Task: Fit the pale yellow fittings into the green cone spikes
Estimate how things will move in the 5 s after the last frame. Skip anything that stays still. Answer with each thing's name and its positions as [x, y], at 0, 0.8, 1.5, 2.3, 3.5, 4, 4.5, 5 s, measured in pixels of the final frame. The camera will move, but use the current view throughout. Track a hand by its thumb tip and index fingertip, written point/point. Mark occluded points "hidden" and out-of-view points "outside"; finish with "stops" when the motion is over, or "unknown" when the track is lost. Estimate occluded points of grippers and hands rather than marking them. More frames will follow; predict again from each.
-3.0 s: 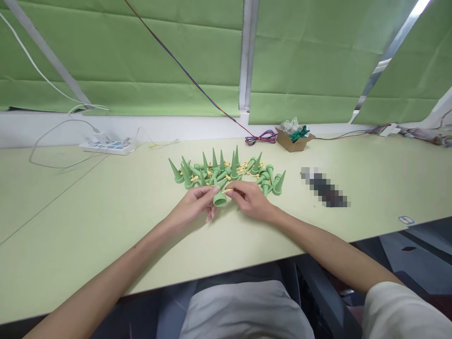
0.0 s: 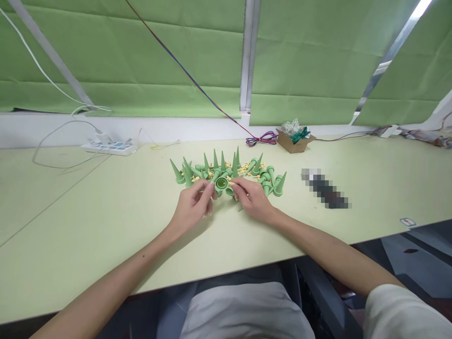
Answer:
green cone spike: [221, 185] [218, 196] [220, 186] [220, 190] [220, 187] [216, 190] [219, 196] [222, 192]
pale yellow valve fitting: [230, 184] [226, 193] [228, 188] [228, 191] [229, 186] [226, 192] stops
left hand: [215, 184]/[214, 197] [221, 189]/[216, 203] [219, 190]/[216, 193] [221, 189]/[222, 208] [217, 181]/[222, 205] [213, 180]/[225, 208] [220, 187]/[222, 207] [226, 201]/[220, 205]
right hand: [233, 185]/[230, 192] [229, 193]/[231, 201] [230, 189]/[236, 198] [231, 191]/[232, 199] [232, 187]/[234, 197] [228, 194]/[231, 203] [230, 192]/[233, 201] [231, 191]/[240, 200]

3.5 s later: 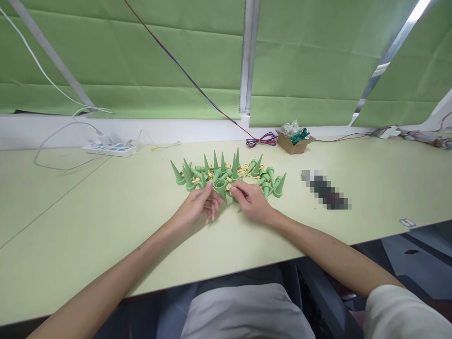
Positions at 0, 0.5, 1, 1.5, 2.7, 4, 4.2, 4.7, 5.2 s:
green cone spike: [220, 188] [217, 191] [220, 197] stops
left hand: [217, 182]/[222, 206] [214, 181]/[225, 209] [220, 188]/[222, 208] [226, 202]/[220, 205] [225, 197]/[222, 213] [220, 189]/[223, 208] [224, 198]/[219, 207] stops

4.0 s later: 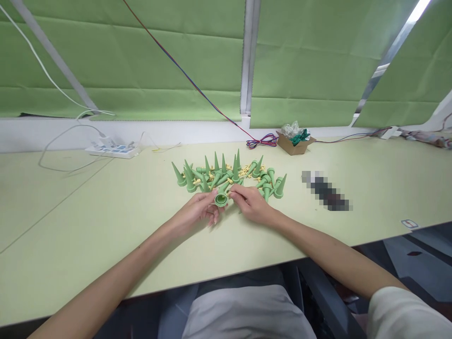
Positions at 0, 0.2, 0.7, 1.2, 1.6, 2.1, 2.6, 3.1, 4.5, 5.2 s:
left hand: [221, 190]/[224, 209] [225, 200]/[220, 209] [228, 201]/[217, 208] [228, 201]/[217, 209] [227, 202]/[216, 211] [225, 202]/[218, 208] [224, 189]/[221, 209] [229, 202]/[218, 213] [224, 195]/[224, 206] [222, 198]/[222, 193]

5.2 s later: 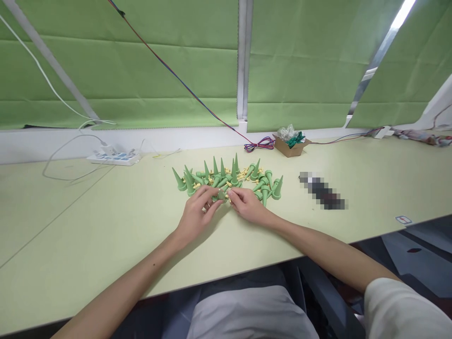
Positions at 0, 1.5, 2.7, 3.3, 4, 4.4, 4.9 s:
green cone spike: [222, 196] [225, 203] [226, 210] [222, 210] [222, 215] stops
pale yellow valve fitting: [228, 197] [230, 199] hidden [228, 202] [229, 210] stops
left hand: [221, 201]/[221, 196] [226, 203]/[219, 207] [229, 203]/[230, 192] [227, 204]/[225, 194] [226, 207]/[226, 199] stops
right hand: [228, 192]/[237, 204] [228, 192]/[237, 205] [223, 199]/[237, 210] [236, 183]/[244, 193] [251, 181]/[247, 173] [250, 184]/[247, 175] [247, 183]/[245, 170]

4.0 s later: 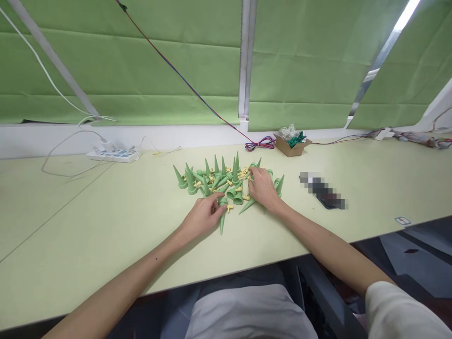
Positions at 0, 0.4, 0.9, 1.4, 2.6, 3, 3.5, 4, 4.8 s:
small pale yellow fitting: hidden hidden hidden [244, 172] [247, 177] [246, 173] [231, 184] [231, 184] [229, 190]
right hand: [251, 180]/[248, 172] [251, 182]/[248, 173] [247, 181]/[245, 169] [246, 179]/[244, 170] [250, 181]/[246, 179] [248, 175]/[244, 174] [234, 186]/[233, 191] [235, 188]/[235, 196] [230, 194]/[232, 201]

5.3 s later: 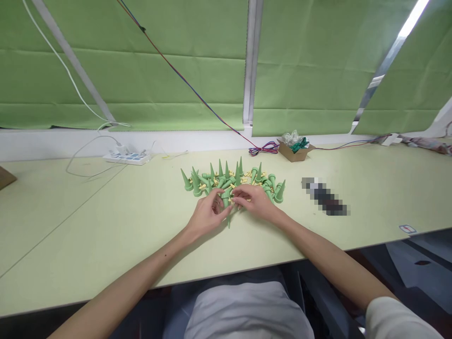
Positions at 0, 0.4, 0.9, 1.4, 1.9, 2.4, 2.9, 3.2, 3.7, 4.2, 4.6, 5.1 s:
right hand: [232, 200]/[233, 199] [232, 197]/[232, 203] [234, 198]/[230, 199] [233, 197]/[233, 200] [233, 197]/[233, 199] [234, 193]/[242, 205] [233, 197]/[233, 200] [234, 196]/[241, 206] [234, 198]/[235, 200] [234, 195]/[245, 206] [233, 200]/[234, 200] [232, 197]/[236, 203]

